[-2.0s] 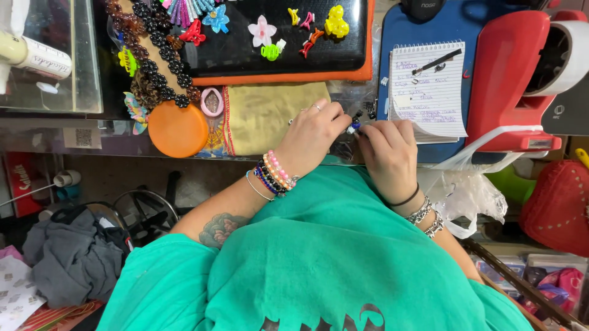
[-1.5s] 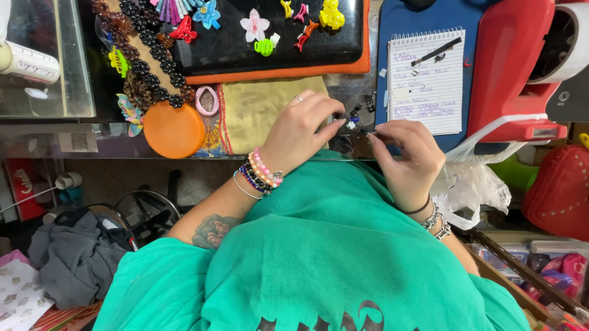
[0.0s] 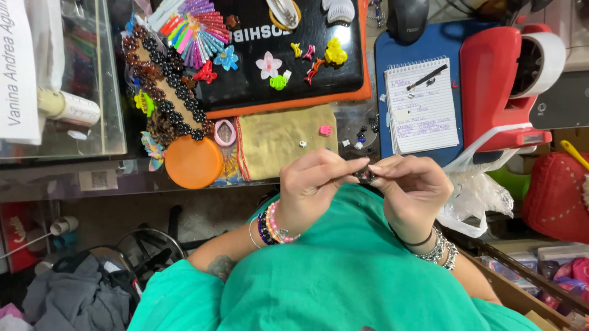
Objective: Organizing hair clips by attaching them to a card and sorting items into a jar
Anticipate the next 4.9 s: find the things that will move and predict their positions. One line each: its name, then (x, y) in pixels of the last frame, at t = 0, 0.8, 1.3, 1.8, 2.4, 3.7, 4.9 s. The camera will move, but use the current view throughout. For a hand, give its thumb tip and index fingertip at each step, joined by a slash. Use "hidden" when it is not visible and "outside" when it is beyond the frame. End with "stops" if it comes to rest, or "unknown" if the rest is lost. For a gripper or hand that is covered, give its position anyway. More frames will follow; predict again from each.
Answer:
small black hair clip: (364, 173) (373, 171) outside hidden hidden hidden hidden
left hand: (358, 171)/(362, 165) (371, 175)/(370, 169) (371, 168)/(374, 148) (346, 151)/(345, 131) (363, 130)/(363, 130) (332, 151)/(322, 109) (356, 129)/(359, 118)
right hand: (370, 175)/(389, 174) (375, 172)/(395, 174) outside unknown

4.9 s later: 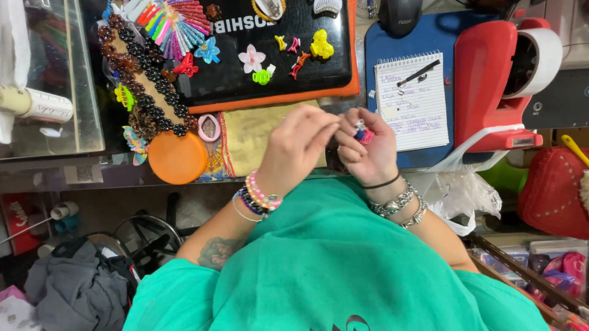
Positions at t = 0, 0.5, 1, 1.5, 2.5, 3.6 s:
bunch of pink, blue and white mini clips: (363, 133) (416, 139) (429, 155) (436, 167) (431, 169) (439, 174)
left hand: (339, 130)/(343, 118) (333, 130)/(328, 120) (360, 130)/(360, 118) (350, 119)/(353, 109) (370, 100)/(367, 99) (414, 157)/(432, 150)
right hand: (364, 110)/(360, 123) (424, 111)/(416, 127) (438, 131)/(430, 143) (443, 144)/(436, 156) (435, 145)/(430, 159) (469, 153)/(433, 123)

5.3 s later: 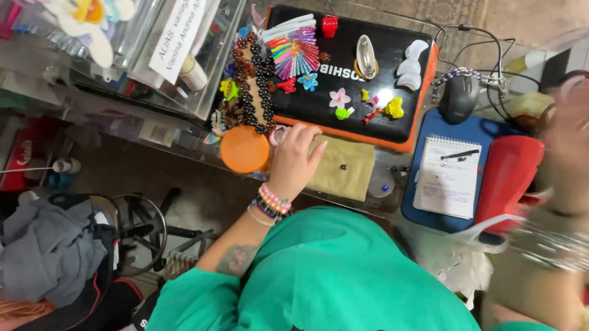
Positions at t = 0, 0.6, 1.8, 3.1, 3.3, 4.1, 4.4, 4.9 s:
lime green claw clip: (342, 114) (327, 105) (293, 121) hidden hidden (289, 106) (287, 116) (303, 78)
red claw clip: (287, 85) (287, 85) (287, 85) (320, 104) (323, 113) (315, 98) stops
yellow claw clip: (395, 109) hidden hidden (400, 106) (397, 107) (380, 110) (382, 110) (389, 110)
blue flower clip: (308, 81) (308, 81) (308, 81) (326, 82) stops
left hand: (325, 142)/(320, 134) (337, 111)/(331, 101) (300, 99)/(302, 114) (322, 106)/(317, 98) (329, 117)/(320, 108) (281, 96)/(300, 91) (297, 120)/(299, 112) (291, 123)/(281, 99)
right hand: (504, 102)/(502, 96) (346, 117)/(369, 85) (364, 101)/(369, 98) (395, 89)/(396, 104) (379, 93)/(381, 105) (439, 103)/(420, 98) (381, 114)/(389, 105) (389, 118)/(397, 103)

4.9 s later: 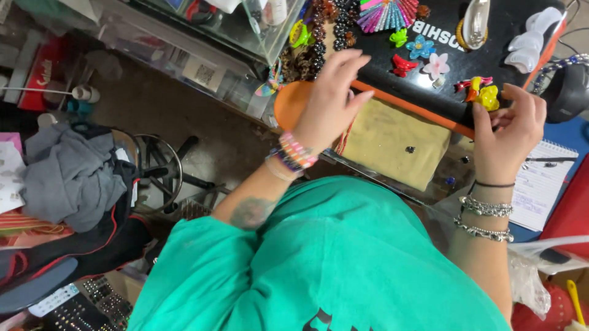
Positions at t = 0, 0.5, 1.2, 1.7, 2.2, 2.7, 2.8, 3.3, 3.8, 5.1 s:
card of black and brown flower clips: (329, 32) (329, 32) (334, 36) (358, 81) (398, 105) (384, 132) (385, 132) (408, 113) (394, 138) (377, 118)
card of colorful butterfly clips: hidden hidden (305, 18) (305, 18) (305, 18) (305, 18) (305, 18) (312, 7) (345, 25) (412, 135)
left hand: (366, 92)/(364, 60) (321, 76)/(305, 64) (311, 70)/(322, 69) (352, 94)/(350, 85) (348, 80)/(346, 73) (292, 51)/(290, 52) (290, 47)/(293, 52) (296, 36)/(297, 42) (334, 78)/(322, 58) (353, 140)/(366, 116)
right hand: (482, 106)/(503, 90) (436, 103)/(441, 94) (339, 80)/(339, 78) (362, 123)/(365, 113) (399, 143)/(402, 137) (411, 148)/(408, 140) (412, 146)/(408, 138) (427, 149)/(429, 127) (414, 152)/(422, 134) (471, 142)/(469, 145)

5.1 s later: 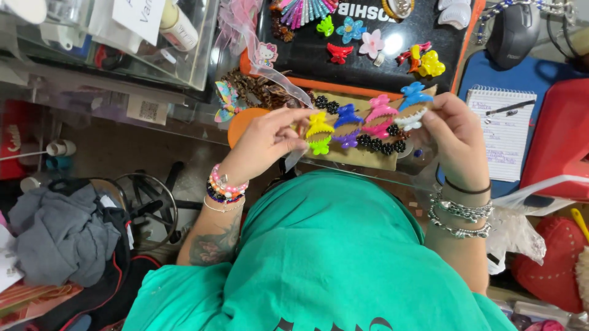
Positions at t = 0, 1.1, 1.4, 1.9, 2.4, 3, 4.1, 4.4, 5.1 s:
red claw clip: (339, 53) (339, 53) (339, 53) (339, 53) (339, 53) (339, 53) (339, 53) (339, 53) (376, 67)
card of colorful butterfly clips: (364, 120) (363, 144) (355, 147) (345, 151) (343, 152) (343, 153) (329, 145) (285, 140) (305, 144)
left hand: (308, 140)/(314, 112) (362, 137)/(362, 100) (354, 141)/(346, 90) (340, 145)/(341, 100) (339, 121)/(341, 105) (344, 117)/(337, 98) (332, 144)/(330, 122) (286, 133)/(284, 108) (310, 153)/(305, 117)
right hand: (425, 111)/(425, 114) (404, 115)/(396, 132) (391, 116)/(387, 134) (382, 120)/(382, 138) (378, 124)/(374, 137) (374, 126)/(377, 138) (373, 104)/(356, 123) (347, 67)/(347, 57) (380, 79)/(378, 58)

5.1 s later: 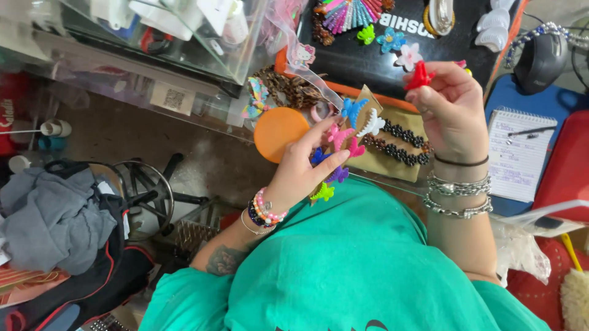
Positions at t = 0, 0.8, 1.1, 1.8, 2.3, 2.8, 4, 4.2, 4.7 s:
red claw clip: (419, 76) (432, 125) (436, 129) (366, 79) (315, 75) (265, 125) (265, 167) (271, 161) (287, 158)
card of colorful butterfly clips: (342, 145) (388, 160) (392, 162) (352, 141) (335, 132) (325, 144) (327, 166) (331, 162) (348, 155)
left hand: (347, 155)/(342, 119) (392, 171)/(394, 132) (396, 174)/(398, 135) (349, 143)/(347, 117) (340, 143)/(324, 122) (331, 149)/(321, 136) (303, 170)/(311, 165) (298, 169)/(306, 159) (319, 161)/(327, 151)
right hand: (423, 88)/(420, 67) (438, 121)/(433, 121) (443, 125)/(436, 123) (495, 97)/(486, 96) (470, 102)/(465, 102) (394, 161)/(382, 154) (385, 165)/(385, 166) (397, 162)/(394, 160) (471, 89)/(481, 76)

